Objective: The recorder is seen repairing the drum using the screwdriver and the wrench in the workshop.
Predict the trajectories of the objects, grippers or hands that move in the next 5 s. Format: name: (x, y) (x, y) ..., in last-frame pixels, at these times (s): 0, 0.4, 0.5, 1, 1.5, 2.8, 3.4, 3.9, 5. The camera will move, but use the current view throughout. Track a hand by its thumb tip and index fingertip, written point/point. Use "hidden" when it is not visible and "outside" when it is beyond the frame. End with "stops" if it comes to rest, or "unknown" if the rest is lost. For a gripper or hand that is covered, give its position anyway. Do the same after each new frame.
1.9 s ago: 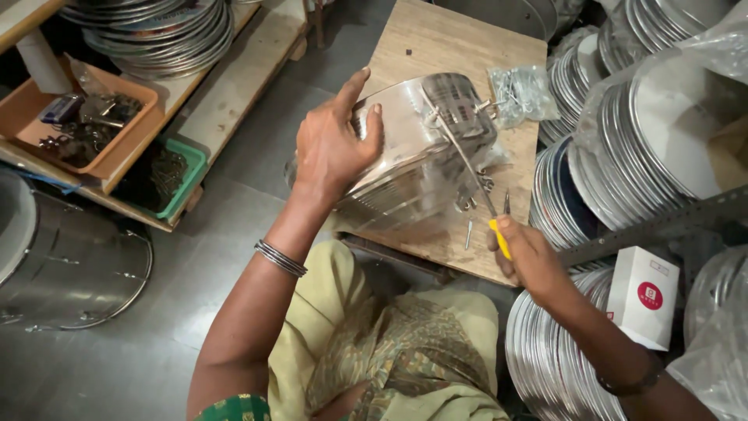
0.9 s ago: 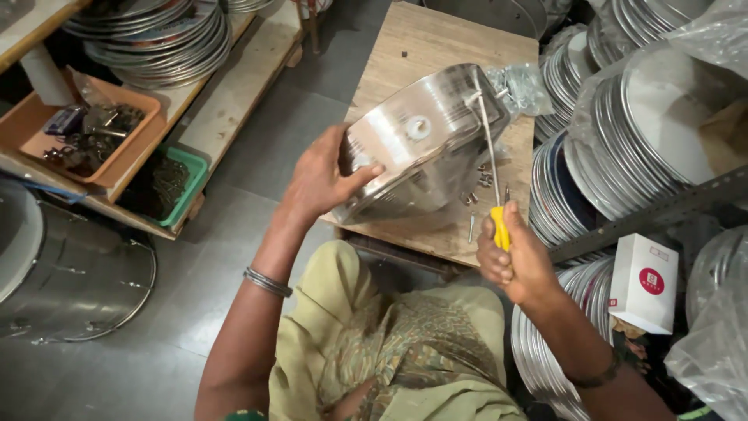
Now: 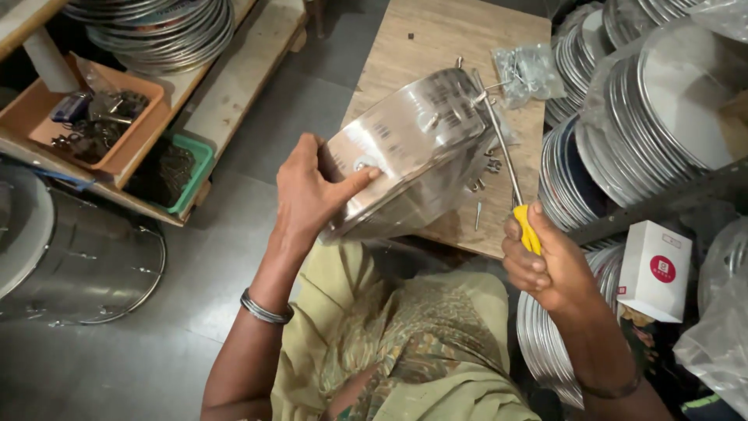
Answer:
shiny steel drum shell: (407, 152) (410, 146) (405, 145) (386, 133) (388, 134) (385, 212) (376, 145) (380, 127) (388, 141)
yellow-handled screwdriver: (511, 173) (509, 166) (508, 165) (535, 153) (491, 172) (262, 151) (454, 63) (400, 131) (472, 114)
left hand: (375, 171)/(323, 165) (396, 122)/(362, 101) (384, 113)/(356, 97) (351, 99)/(326, 81) (362, 105)/(333, 85) (415, 164)/(408, 127) (344, 139)/(322, 118) (349, 100)/(315, 82) (356, 110)/(331, 96)
right hand: (536, 206)/(516, 237) (534, 194)/(512, 224) (533, 195)/(512, 224) (563, 224)/(552, 208) (527, 228)/(529, 196) (272, 143)/(231, 101) (504, 0)/(515, 1) (410, 215)/(411, 195) (545, 116)/(537, 116)

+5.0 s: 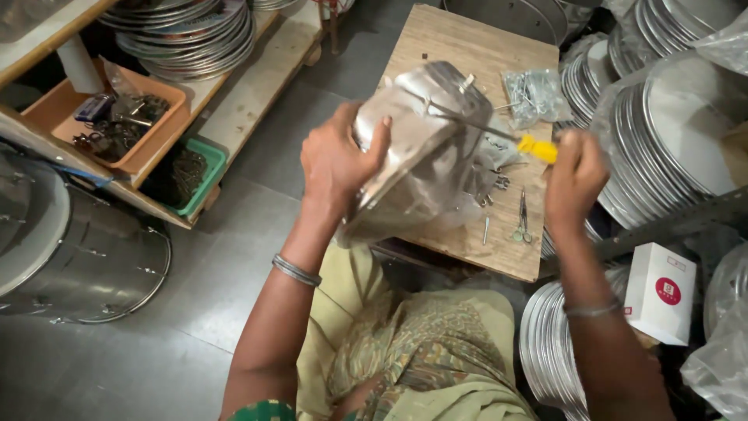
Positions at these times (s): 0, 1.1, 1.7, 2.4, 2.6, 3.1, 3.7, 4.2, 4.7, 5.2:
shiny steel drum shell: (415, 152) (445, 200) (427, 182) (417, 168) (417, 161) (428, 158) (430, 157) (435, 156) (446, 190) (445, 169)
yellow-handled screwdriver: (493, 132) (483, 132) (474, 141) (487, 143) (476, 150) (490, 166) (479, 176) (481, 168) (519, 142) (529, 167)
left hand: (388, 120)/(363, 105) (450, 190)/(436, 151) (391, 143)/(385, 124) (379, 119)/(378, 92) (375, 119)/(366, 80) (399, 123)/(370, 68) (406, 125)/(378, 71) (428, 147)/(389, 88) (400, 199)/(381, 202) (395, 164)/(368, 190)
right hand: (565, 139)/(557, 138) (441, 9)/(451, 22) (519, 79)/(531, 85) (518, 152)/(552, 142) (510, 167)/(543, 172) (516, 197)/(535, 211) (497, 221)/(498, 249) (502, 213)/(499, 239) (526, 185)/(516, 207) (540, 214)/(547, 233)

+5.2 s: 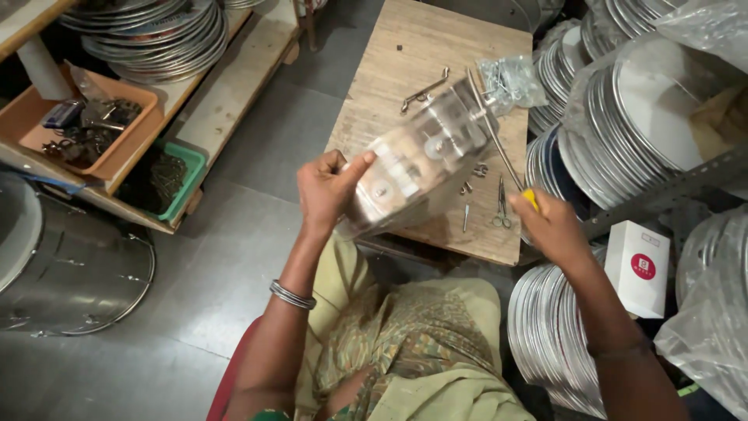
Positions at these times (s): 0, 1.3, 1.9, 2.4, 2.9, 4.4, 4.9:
shiny steel drum shell: (418, 158) (397, 136) (398, 134) (399, 179) (410, 167) (416, 160) (374, 113)
yellow-handled screwdriver: (503, 152) (508, 143) (471, 165) (321, 18) (522, 76) (495, 80) (455, 98)
left hand: (368, 155)/(343, 184) (372, 83)/(346, 121) (378, 83)/(349, 116) (410, 126)/(381, 145) (406, 128)/(367, 154) (394, 131)/(357, 157) (338, 64)/(318, 106)
right hand: (515, 198)/(523, 216) (536, 192)/(542, 165) (466, 242)/(468, 213) (315, 34)/outside outside outside (499, 145)/(506, 133)

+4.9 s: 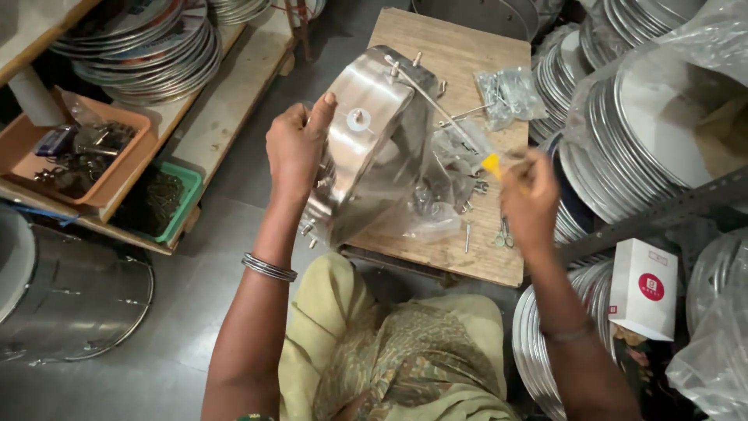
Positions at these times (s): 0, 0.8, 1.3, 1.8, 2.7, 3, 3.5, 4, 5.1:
shiny steel drum shell: (372, 143) (414, 201) (413, 186) (390, 150) (427, 171) (396, 201) (410, 189) (418, 200) (409, 205)
yellow-handled screwdriver: (453, 124) (455, 114) (530, 124) (495, 141) (354, 190) (382, 113) hidden hidden (472, 164)
left hand: (333, 97)/(314, 137) (396, 194)/(366, 211) (394, 145)/(362, 173) (349, 92)/(330, 129) (387, 147)/(371, 140) (403, 152)/(375, 135) (419, 222)/(395, 116) (392, 243)/(390, 136) (359, 249)/(348, 143)
right hand: (500, 171)/(507, 159) outside/(405, 2) (572, 74)/(593, 65) (544, 169)/(540, 175) (317, 207)/(353, 159) (336, 129)/(355, 66) unknown

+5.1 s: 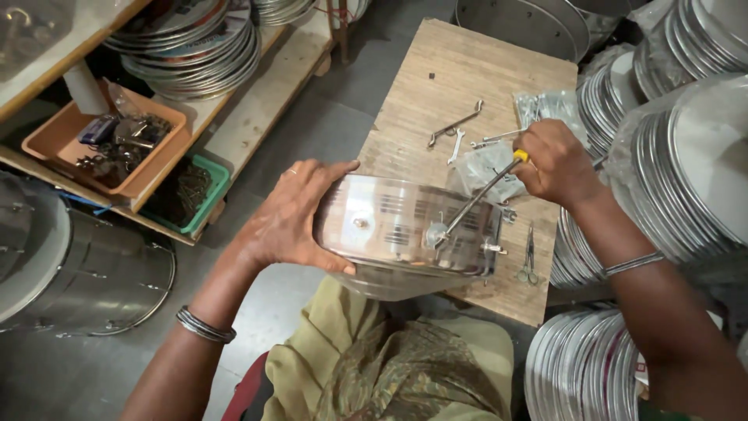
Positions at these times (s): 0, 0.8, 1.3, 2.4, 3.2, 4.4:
shiny steel drum shell: (407, 234) (414, 225) (424, 222) (400, 187) (422, 190) (426, 228)
yellow-handled screwdriver: (484, 191) (520, 216) (504, 243) (544, 260) (541, 228) (351, 181)
left hand: (351, 274)/(350, 164) (380, 266)/(352, 155) (402, 264)/(363, 153) (418, 193)/(353, 111) (439, 205)/(404, 111) (470, 254)/(445, 188)
right hand: (509, 165)/(521, 149) (547, 225)/(553, 230) (532, 284)/(532, 322) (560, 288)/(549, 295) (576, 300)/(581, 260) (353, 176)/(384, 171)

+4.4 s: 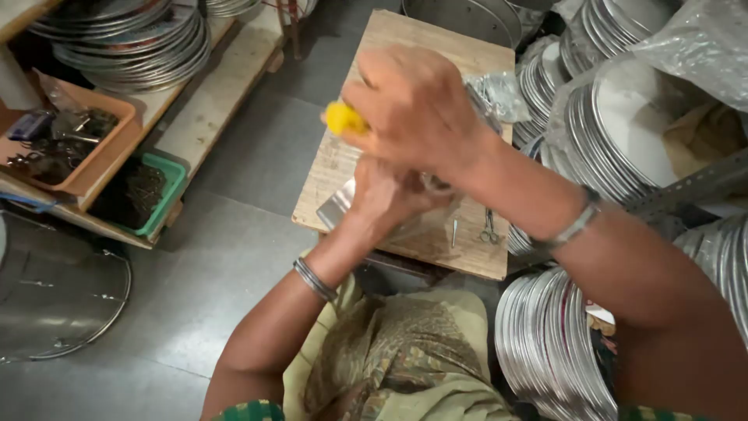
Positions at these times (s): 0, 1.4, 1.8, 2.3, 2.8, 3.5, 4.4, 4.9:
shiny steel drum shell: (409, 175) (395, 131) (406, 155) (415, 182) (426, 167) (404, 161) (411, 183) (386, 155)
yellow-handled screwdriver: (346, 118) (414, 150) (351, 136) (454, 126) (503, 138) (429, 194) (480, 98) (470, 119)
left hand: (449, 197)/(424, 136) (410, 132)/(351, 79) (422, 198)/(379, 142) (430, 230)/(390, 162) (435, 212)/(396, 142) (433, 167)/(386, 125) (430, 196)/(396, 144) (378, 145)/(334, 112)
right hand: (347, 114)/(376, 107) (390, 223)/(397, 201) (255, 166)/(269, 153) (413, 4)/(416, 9) (535, 108)/(543, 89) (392, 245)/(407, 226) (450, 18)/(459, 12) (517, 101)/(514, 120)

